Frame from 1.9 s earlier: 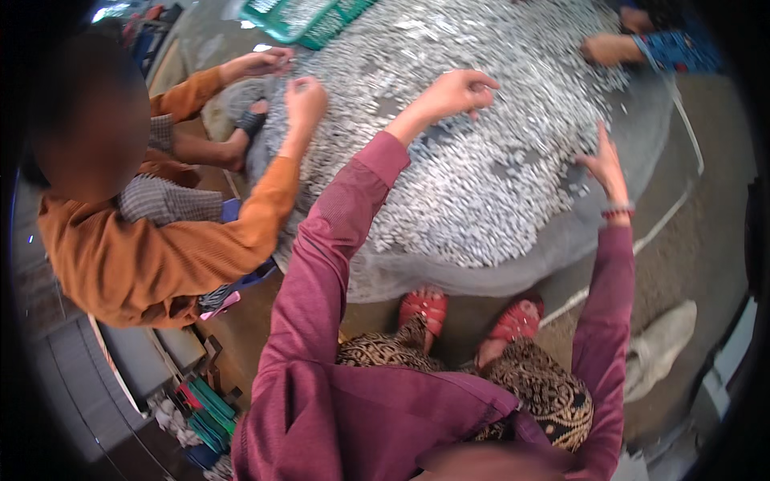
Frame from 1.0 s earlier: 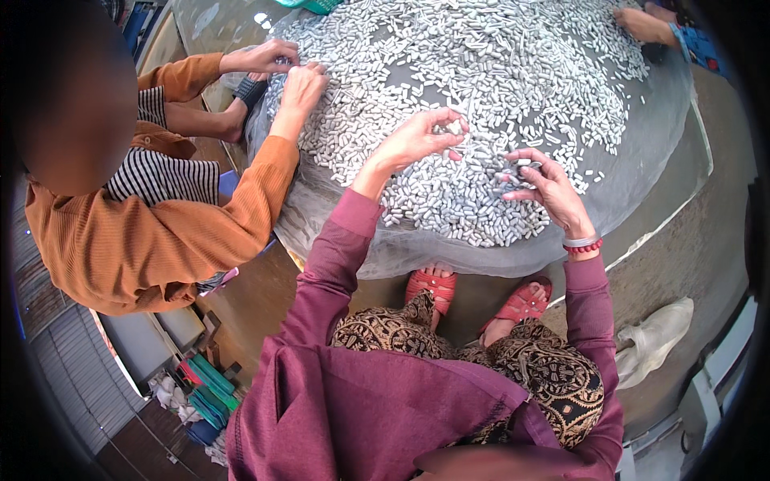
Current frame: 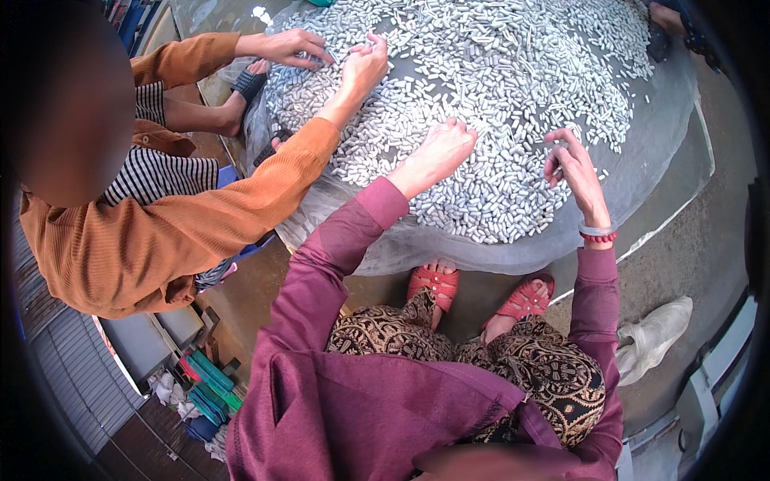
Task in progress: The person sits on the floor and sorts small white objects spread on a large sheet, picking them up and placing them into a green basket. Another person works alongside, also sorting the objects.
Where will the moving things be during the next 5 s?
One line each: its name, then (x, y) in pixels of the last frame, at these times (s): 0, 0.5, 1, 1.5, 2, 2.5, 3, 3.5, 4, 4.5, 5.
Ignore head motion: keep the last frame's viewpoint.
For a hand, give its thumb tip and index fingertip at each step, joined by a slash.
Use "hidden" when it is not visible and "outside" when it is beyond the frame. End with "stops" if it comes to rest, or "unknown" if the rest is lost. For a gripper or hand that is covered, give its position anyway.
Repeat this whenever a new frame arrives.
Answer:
handful of small white pieces: hidden (427, 134) (425, 125) (423, 117) (418, 110) (412, 102) (405, 91) hidden hidden hidden hidden
handful of small white pieces: hidden hidden hidden (560, 146) hidden hidden hidden hidden (576, 163) (577, 149) (577, 137)
left hand: (459, 145)/(462, 140) (422, 118)/(437, 128) (463, 175)/(451, 165) (436, 125)/(433, 113) (441, 131)/(434, 118) (481, 141)/(481, 139) (407, 74)/(415, 83) (421, 117)/(411, 119) (420, 112)/(406, 109) (453, 137)/(439, 129) (430, 115)/(423, 119)
right hand: (558, 147)/(546, 140) (512, 143)/(516, 140) (483, 136)/(485, 118) (569, 138)/(560, 140) (505, 150)/(501, 141) (533, 164)/(531, 166) (533, 135)/(532, 138) (518, 161)/(531, 156) (582, 151)/(567, 145) (565, 139)/(567, 133) (573, 138)/(574, 141)

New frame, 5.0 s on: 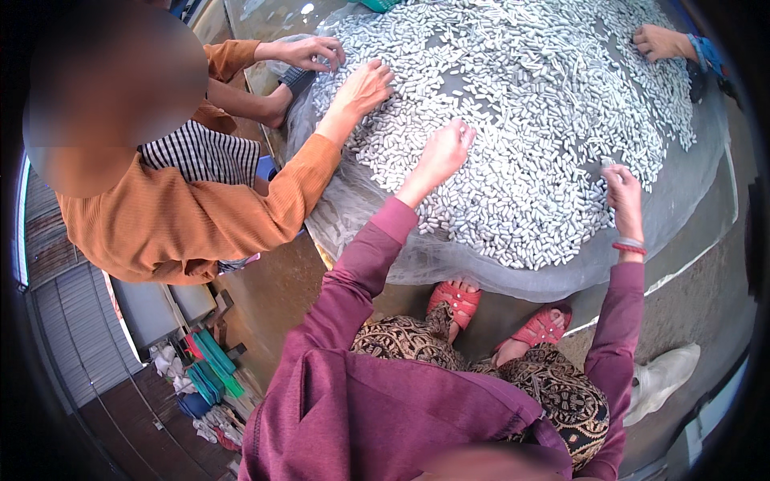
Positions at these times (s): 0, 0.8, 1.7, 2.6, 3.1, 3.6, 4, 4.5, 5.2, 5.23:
handful of small white pieces: hidden hidden hidden (533, 143) (503, 111) (506, 112) (508, 113) (510, 115) hidden hidden
handful of small white pieces: (611, 172) hidden hidden (594, 191) (601, 192) (607, 193) (623, 196) (642, 200) (596, 197) (601, 200)
left hand: (473, 135)/(466, 138) (474, 135)/(462, 130) (493, 126)/(490, 126) (541, 155)/(539, 150) (513, 123)/(514, 117) (510, 128)/(511, 126) (499, 122)/(509, 115) (516, 109)/(516, 113) (565, 164)/(565, 160) (559, 165)/(559, 161)
right hand: (607, 173)/(607, 175) (529, 142)/(531, 140) (581, 177)/(580, 169) (590, 190)/(588, 203) (553, 191)/(562, 187) (590, 188)/(594, 182) (579, 192)/(582, 187) (646, 182)/(641, 183) (588, 191)/(594, 190) (591, 190)/(595, 193)

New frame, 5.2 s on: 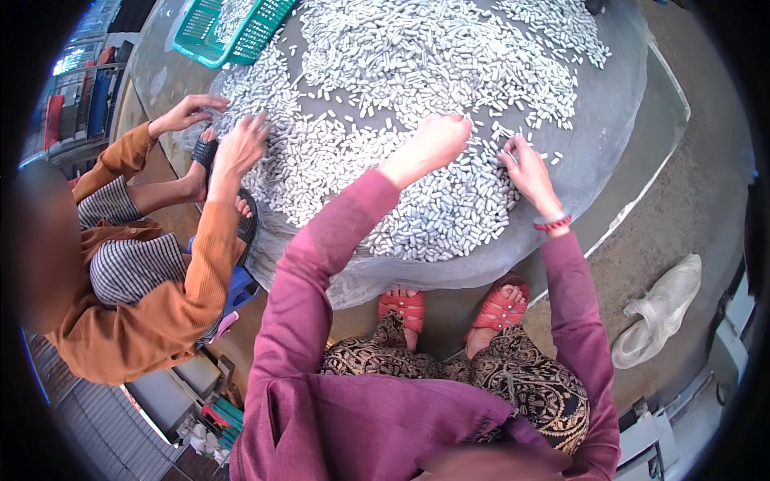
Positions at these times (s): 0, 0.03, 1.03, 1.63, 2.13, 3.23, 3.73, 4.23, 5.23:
handful of small white pieces: (514, 154) (520, 156) (552, 145) (494, 130) (552, 154) hidden (583, 165) (558, 166) (510, 171)
left hand: (464, 134)/(463, 130) (457, 138)/(455, 135) (460, 119)/(458, 117) (445, 71)/(452, 58) (425, 138)/(412, 132) (396, 93)/(397, 100) (430, 103)/(431, 104) (390, 79)/(407, 91) (451, 90)/(455, 83)
right hand: (502, 152)/(510, 148) (504, 150)/(512, 150) (553, 120)/(543, 128) (492, 131)/(497, 129) (555, 126)/(546, 146) (475, 158)/(485, 156) (576, 135)/(573, 155) (498, 67)/(507, 69) (507, 152)/(508, 165)

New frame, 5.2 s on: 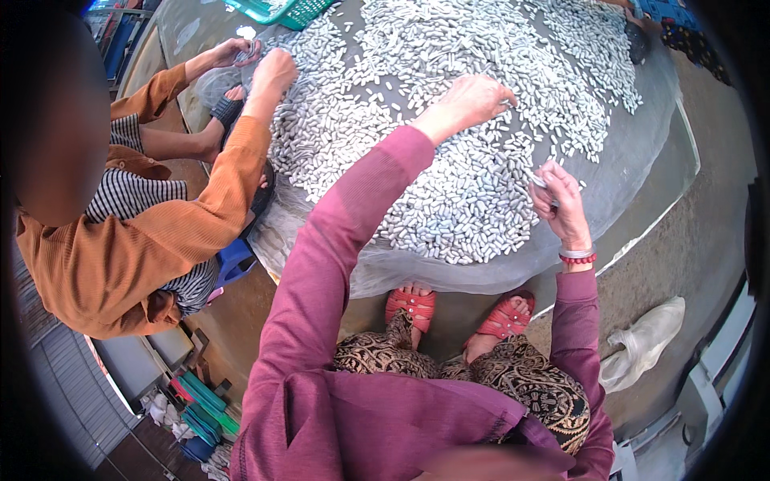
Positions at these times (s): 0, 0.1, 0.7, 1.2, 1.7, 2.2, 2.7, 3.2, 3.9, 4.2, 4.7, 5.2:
handful of small white pieces: hidden hidden (480, 163) (449, 83) hidden hidden hidden hidden hidden hidden hidden hidden
handful of small white pieces: (547, 192) (567, 201) (555, 171) hidden hidden hidden hidden hidden hidden hidden hidden hidden
handful of small white pieces: hidden hidden hidden hidden hidden hidden hidden hidden hidden hidden (600, 194) (567, 189)
left hand: (502, 107)/(505, 101) (500, 104)/(504, 102) (486, 134)/(504, 147) (420, 52)/(438, 55) (388, 53)/(418, 53) (422, 85)/(447, 88) (441, 132)/(452, 116) (445, 141)/(437, 129) (457, 156)/(461, 151) (475, 187)/(465, 176) (510, 147)/(507, 143) (500, 142)/(505, 138)
right hand: (548, 174)/(546, 187) (574, 185)/(568, 196) (578, 152)/(552, 141) (578, 149)/(564, 121) (565, 131)/(591, 94) (491, 165)/(488, 148) (526, 183)/(527, 143) (563, 165)/(568, 133) (510, 174)/(513, 169) (558, 172)/(550, 165) (607, 198)/(589, 187) (566, 182)/(558, 181)

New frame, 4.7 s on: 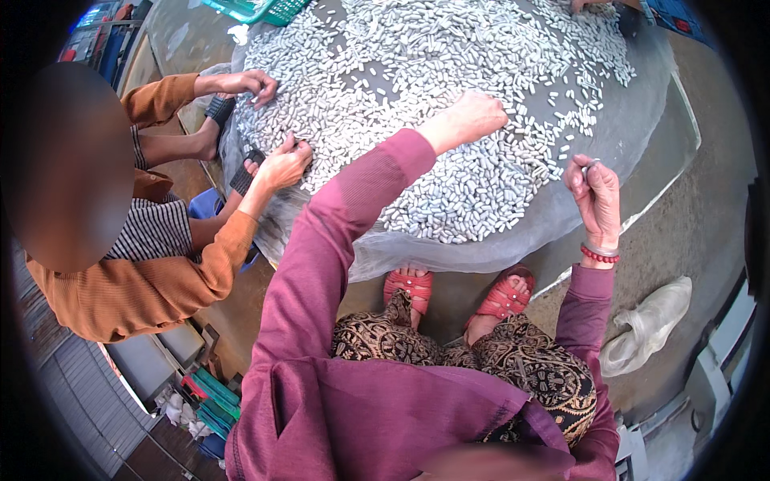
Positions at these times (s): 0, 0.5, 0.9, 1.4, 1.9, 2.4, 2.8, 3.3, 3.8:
handful of small white pieces: (590, 166) (556, 163) hidden hidden hidden hidden hidden hidden (558, 142)
left hand: (497, 125)/(494, 120) (487, 120)/(492, 116) (481, 104)/(477, 96) (452, 89)/(451, 104) (463, 131)/(447, 130) (427, 103)/(411, 102) (432, 107)/(426, 122) (474, 103)/(478, 100) (458, 85)/(464, 95)
right hand: (597, 170)/(577, 159) (555, 156)/(546, 155) (520, 165)/(524, 165) (506, 127)/(521, 129) (509, 137)/(517, 140) (522, 105)/(520, 110) (492, 123)/(502, 120) (494, 104)/(501, 106) (555, 116)/(550, 129)

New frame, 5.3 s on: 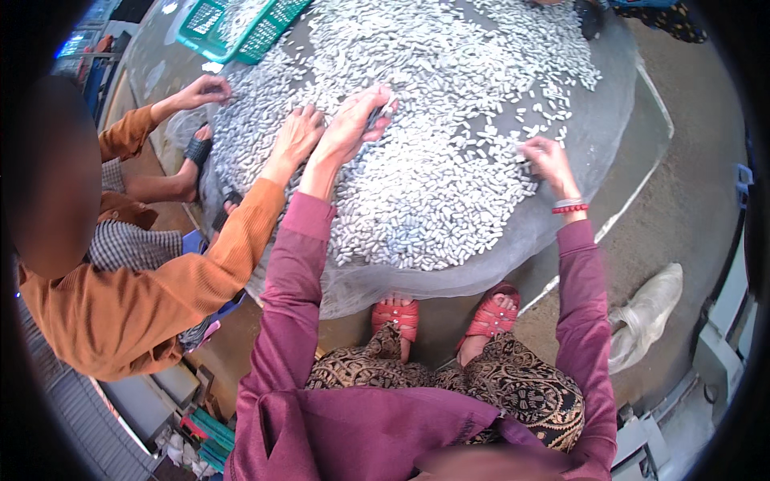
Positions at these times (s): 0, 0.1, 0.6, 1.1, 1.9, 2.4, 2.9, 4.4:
handful of small white pieces: (378, 114) (386, 119) (403, 132) (381, 127) (351, 122) (381, 140) (407, 157) hidden
handful of small white pieces: hidden hidden (557, 169) (552, 164) (542, 156) hidden hidden hidden
left hand: (389, 91)/(398, 99) (396, 98)/(405, 108) (419, 105)/(415, 120) (525, 150)/(521, 147) (345, 97)/(359, 107) (373, 115)/(364, 112) (413, 132)/(434, 136) (427, 165)/(443, 149)
right hand: (528, 148)/(532, 146) (512, 153)/(510, 152) (555, 148)/(545, 142) (541, 145)/(537, 131) (539, 126)/(534, 135) (476, 109)/(478, 109) (473, 135)/(476, 126) (455, 174)/(449, 150)

